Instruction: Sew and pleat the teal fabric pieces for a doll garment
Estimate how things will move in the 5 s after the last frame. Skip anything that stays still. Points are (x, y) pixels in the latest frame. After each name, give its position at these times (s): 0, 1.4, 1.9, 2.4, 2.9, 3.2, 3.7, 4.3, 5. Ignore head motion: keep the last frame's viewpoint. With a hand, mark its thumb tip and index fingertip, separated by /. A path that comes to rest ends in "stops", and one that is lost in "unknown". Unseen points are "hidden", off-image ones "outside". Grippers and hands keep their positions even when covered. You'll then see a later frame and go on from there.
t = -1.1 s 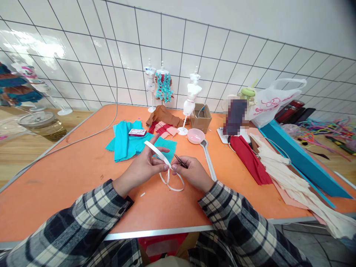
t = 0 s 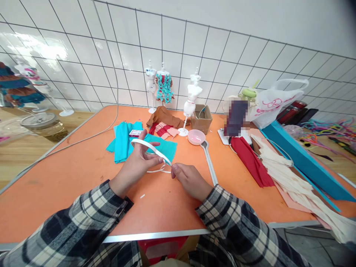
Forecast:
white tape roll: (147, 149) (153, 154) (152, 152) (156, 155) (156, 155) (149, 151) (153, 155) (154, 155) (153, 153)
black thread snips: hidden (173, 168) (193, 161) (183, 168) (184, 167) (174, 164) hidden hidden (176, 167)
left hand: (165, 157)/(146, 130) (171, 166)/(151, 132) (163, 167)/(153, 130) (168, 169)/(152, 133) (170, 169)/(154, 133) (168, 163)/(146, 128) (172, 170)/(148, 131) (174, 171)/(156, 135) (168, 156)/(152, 132)
right hand: (173, 166)/(174, 179) (171, 166)/(178, 179) (193, 168)/(192, 172) (172, 173)/(171, 176) (176, 165)/(176, 161) (178, 163)/(175, 176) (171, 170)/(172, 178) (171, 170)/(172, 179) (177, 166)/(178, 180)

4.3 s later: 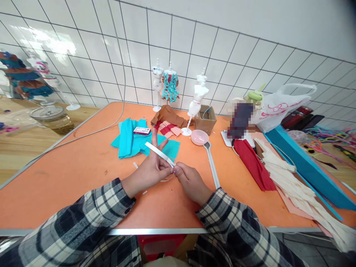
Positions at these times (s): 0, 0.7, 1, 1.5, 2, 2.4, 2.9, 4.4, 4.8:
white tape roll: (159, 153) (157, 150) (145, 146) (158, 153) (160, 153) (159, 152) (160, 153) (154, 150) (154, 151)
black thread snips: hidden (179, 165) (186, 178) (186, 165) (186, 164) (186, 164) (186, 166) (176, 166) (177, 166)
left hand: (177, 169)/(160, 133) (172, 154)/(157, 129) (164, 144)/(148, 124) (176, 158)/(163, 136) (175, 161)/(163, 133) (176, 167)/(162, 133) (177, 167)/(164, 133) (173, 164)/(153, 131) (174, 164)/(154, 131)
right hand: (174, 168)/(175, 177) (180, 165)/(180, 178) (185, 188)/(191, 199) (176, 170)/(176, 170) (176, 170)/(176, 173) (175, 170)/(177, 171) (175, 171)/(178, 169) (176, 166)/(178, 176) (174, 166)/(179, 177)

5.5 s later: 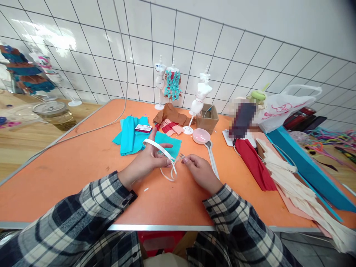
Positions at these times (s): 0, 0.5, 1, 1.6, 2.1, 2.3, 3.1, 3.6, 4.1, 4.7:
black thread snips: (183, 157) (210, 146) (177, 167) (176, 168) (176, 169) (183, 159) (185, 164) (188, 161) (179, 166) (177, 164)
right hand: (184, 159)/(183, 165) (207, 146)/(199, 147) (180, 163)/(180, 178) (178, 165)/(180, 180) (179, 164)/(182, 180) (180, 162)/(181, 169) (180, 172)/(181, 173) (180, 164)/(183, 155) (182, 162)/(177, 172) (178, 164)/(179, 173)

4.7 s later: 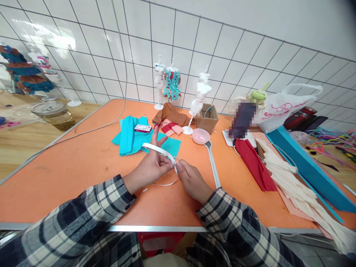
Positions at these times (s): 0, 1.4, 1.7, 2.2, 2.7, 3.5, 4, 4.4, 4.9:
white tape roll: (157, 150) (159, 148) (156, 145) (147, 140) (140, 141) (146, 151) (152, 157) (146, 182) (158, 179)
black thread snips: (176, 165) (210, 158) (198, 166) (213, 159) (232, 159) (184, 148) stops
left hand: (178, 165)/(159, 126) (167, 164)/(164, 126) (162, 158)/(160, 124) (158, 144)/(165, 132) (148, 141)/(153, 140) (166, 158)/(166, 136) (167, 160)/(165, 147) (144, 169)/(138, 173) (159, 175)/(150, 184)
right hand: (177, 164)/(178, 174) (208, 161)/(206, 163) (192, 163)/(177, 156) (204, 159)/(191, 156) (224, 158)/(212, 156) (166, 154)/(160, 159) (167, 162)/(168, 164) (162, 178)/(162, 178) (167, 181)/(166, 181)

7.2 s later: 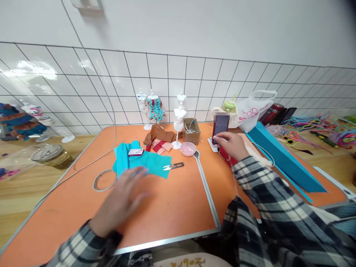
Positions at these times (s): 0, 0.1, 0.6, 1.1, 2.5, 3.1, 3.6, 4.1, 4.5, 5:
thin white tape strip: hidden hidden (197, 154) (181, 164) (176, 159) (187, 158) (182, 161) (180, 163) (165, 165) (152, 167)
thin white tape strip: hidden hidden hidden (187, 174) (186, 185) (184, 184) (183, 184) (176, 197) (172, 174) (184, 169)
left hand: (146, 190)/(147, 173) (193, 222)/(212, 209) (190, 184)/(192, 176) (181, 167)/(180, 166) (176, 171)/(179, 169) (185, 178)/(184, 166) (180, 170)/(183, 169) (188, 186)/(191, 201) (172, 169)/(174, 172) (140, 156)/(141, 156)
right hand: (215, 136)/(215, 137) (195, 138)/(194, 139) (193, 145)/(193, 148) (171, 155)/(168, 146) (176, 164)/(177, 149) (183, 164)/(181, 155) (183, 165)/(176, 155) (182, 166)/(173, 155) (174, 181)/(163, 172) (188, 176)/(180, 167)

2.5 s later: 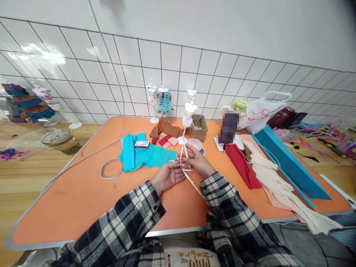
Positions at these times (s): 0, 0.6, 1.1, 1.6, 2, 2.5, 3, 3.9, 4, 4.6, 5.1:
thin white tape strip: (182, 154) (194, 155) (190, 157) (189, 158) (173, 159) (158, 160) (147, 176) (156, 172) (161, 175) (172, 172) (182, 169)
thin white tape strip: (191, 180) (190, 180) (190, 179) (182, 192) (181, 168) (192, 165) (203, 154) (211, 154) (210, 154) (208, 160) (207, 160)
left hand: (182, 166)/(184, 164) (191, 174)/(190, 162) (187, 165)/(189, 165) (194, 181)/(195, 196) (179, 163)/(181, 167) (147, 149)/(148, 148) (141, 149)/(143, 150) (162, 164)/(166, 158) (168, 168)/(171, 161) (177, 175)/(170, 152) (178, 179)/(173, 156)
right hand: (183, 159)/(183, 145) (190, 160)/(188, 151) (191, 160)/(184, 151) (191, 162)/(183, 150) (184, 176)/(172, 165) (197, 172)/(188, 162) (206, 160)/(202, 155) (211, 153)/(211, 151) (214, 149)/(212, 148) (191, 162)/(189, 159) (185, 162)/(181, 164)

